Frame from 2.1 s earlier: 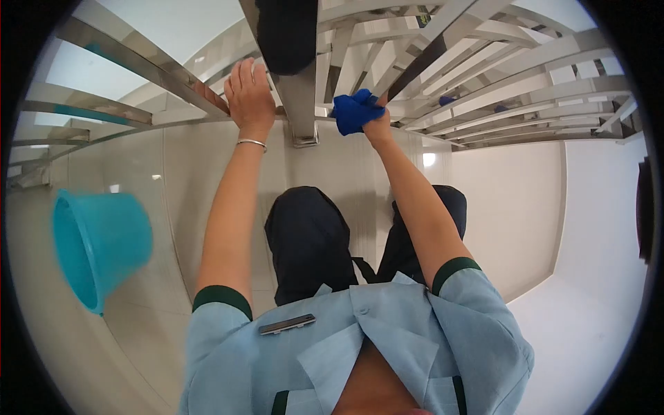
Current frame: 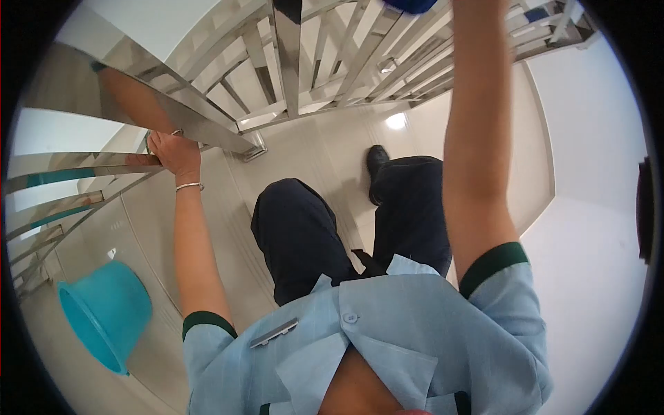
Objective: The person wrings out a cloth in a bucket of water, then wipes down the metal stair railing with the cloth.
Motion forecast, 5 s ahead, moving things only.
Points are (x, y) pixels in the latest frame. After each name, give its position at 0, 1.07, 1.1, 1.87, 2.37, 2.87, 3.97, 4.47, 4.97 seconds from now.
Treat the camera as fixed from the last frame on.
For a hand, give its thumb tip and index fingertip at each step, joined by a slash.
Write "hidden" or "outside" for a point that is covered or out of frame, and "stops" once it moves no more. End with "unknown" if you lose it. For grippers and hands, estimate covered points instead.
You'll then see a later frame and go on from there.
blue cleaning cloth: (411, 5) (366, 45) (353, 51) (344, 82) (340, 96) (331, 133) hidden (301, 125) (306, 130)
left hand: (184, 136)/(170, 125) (179, 155)/(167, 145) (181, 157)/(168, 147) unknown
right hand: outside outside (361, 23)/(373, 16) unknown

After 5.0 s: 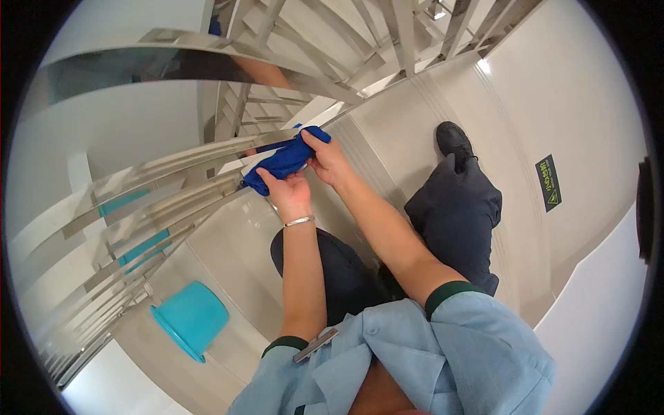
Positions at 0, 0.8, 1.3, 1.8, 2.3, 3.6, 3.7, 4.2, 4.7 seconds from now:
blue cleaning cloth: (287, 160) (353, 108) (376, 100) (376, 92) (371, 94) (306, 72) (335, 87) hidden (283, 51)
left hand: (259, 165)/(269, 147) (328, 108)/(332, 103) (357, 105)/(366, 100) (361, 92)/(368, 90) (364, 99)/(354, 97) (332, 84)/(326, 81) (355, 100)/(348, 98) unknown
right hand: (307, 129)/(306, 129) (375, 98)/(370, 93) (394, 88)/(384, 83) (397, 80)/(388, 80) (384, 88)/(373, 90) (292, 87)/(298, 59) (323, 96)/(329, 73) unknown

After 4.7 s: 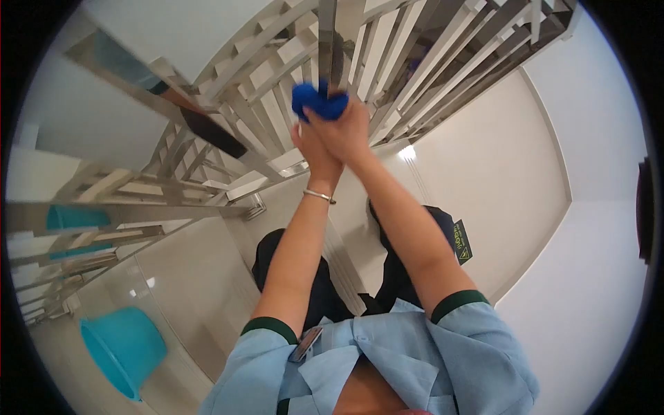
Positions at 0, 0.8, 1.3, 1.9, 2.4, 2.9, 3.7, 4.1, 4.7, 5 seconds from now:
blue cleaning cloth: (317, 102) (428, 90) outside (380, 118) (450, 64) (500, 19) (466, 60) (448, 81) (372, 129) (391, 95)
left hand: (343, 126)/(324, 105) (396, 118)/(383, 99) (490, 17)/outside (394, 113)/(380, 98) (454, 24)/outside unknown
right hand: (306, 111)/(321, 99) (443, 89)/(437, 75) outside (370, 119)/(377, 113) outside outside outside outside (374, 122)/(377, 118) (385, 103)/(393, 87)

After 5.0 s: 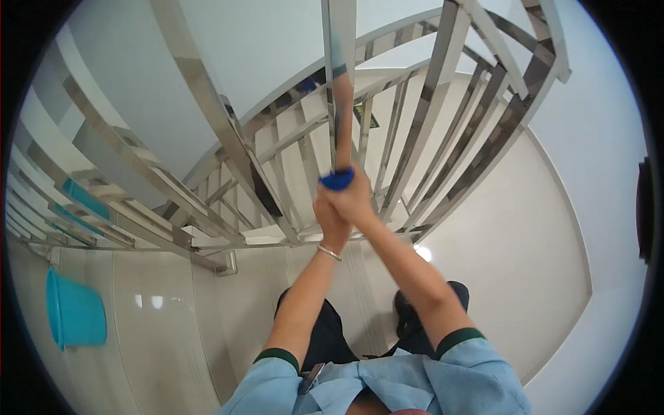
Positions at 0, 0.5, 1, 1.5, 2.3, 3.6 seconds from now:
blue cleaning cloth: (336, 179) (343, 86) (341, 212) (375, 225) (413, 237) (420, 102)
left hand: (354, 192)/(341, 182) (373, 138)/(333, 117) (355, 228)/(337, 212) (365, 241)/(351, 226) (411, 218)/(408, 188) (440, 142)/(421, 102)
right hand: (320, 187)/(336, 171) (323, 99)/(341, 84) (335, 221)/(344, 207) (410, 211)/(410, 199) (441, 224)/(432, 181) (424, 96)/(443, 80)

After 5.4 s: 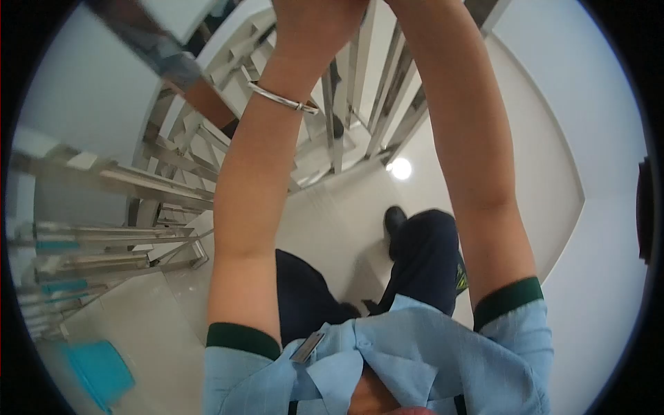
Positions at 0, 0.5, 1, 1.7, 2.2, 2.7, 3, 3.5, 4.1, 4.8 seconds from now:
blue cleaning cloth: hidden (331, 146) (331, 153) (367, 104) (348, 120) (293, 48) (326, 134) (382, 112) (410, 23) (413, 20)
left hand: outside (354, 145)/(342, 136) (324, 152)/(337, 143) (456, 111)/(444, 60) (412, 109)/(396, 64) (366, 46)/(339, 26) (343, 125)/(333, 120) (378, 130)/(340, 115) (423, 53)/(411, 47) (439, 54)/(405, 37)
right hand: outside (329, 149)/(336, 135) (328, 157)/(335, 139) (331, 103)/(340, 81) (318, 129)/(328, 104) (324, 34)/(337, 7) (319, 145)/(330, 123) (371, 122)/(427, 84) (391, 18)/(427, 11) (398, 6)/(419, 3)

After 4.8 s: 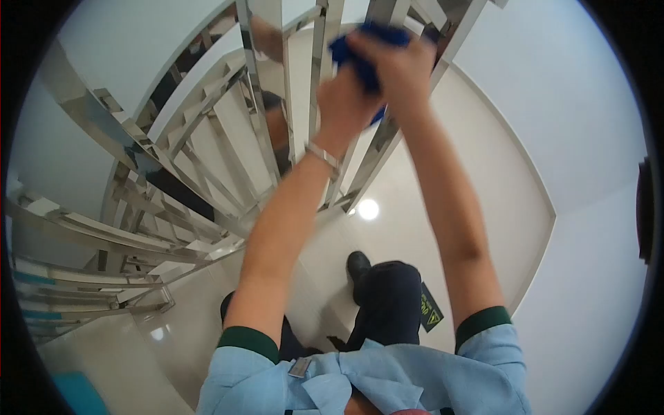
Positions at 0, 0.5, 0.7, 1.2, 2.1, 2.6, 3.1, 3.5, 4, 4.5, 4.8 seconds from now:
blue cleaning cloth: (365, 54) (333, 169) (327, 190) (332, 164) (323, 190) (314, 209) (306, 218) (267, 247) (265, 243) (218, 261) (238, 251)
left hand: (391, 87)/(357, 72) (342, 180)/(341, 180) (329, 196)/(331, 195) (346, 180)/(337, 173) (333, 204)/(329, 202) (320, 220)/(322, 209) (308, 254)/(309, 244) (259, 267)/(251, 270) (250, 265)/(244, 269) (213, 264)/(208, 261) (226, 248)/(230, 247)
right hand: (348, 39)/(371, 35) (326, 175)/(340, 169) (323, 194)/(333, 184) (328, 170)/(340, 153) (319, 193)/(331, 184) (322, 211)/(312, 208) (315, 206)/(312, 208) (267, 236)/(259, 235) (258, 227)/(260, 220) (215, 249)/(208, 247) (239, 248)/(235, 243)

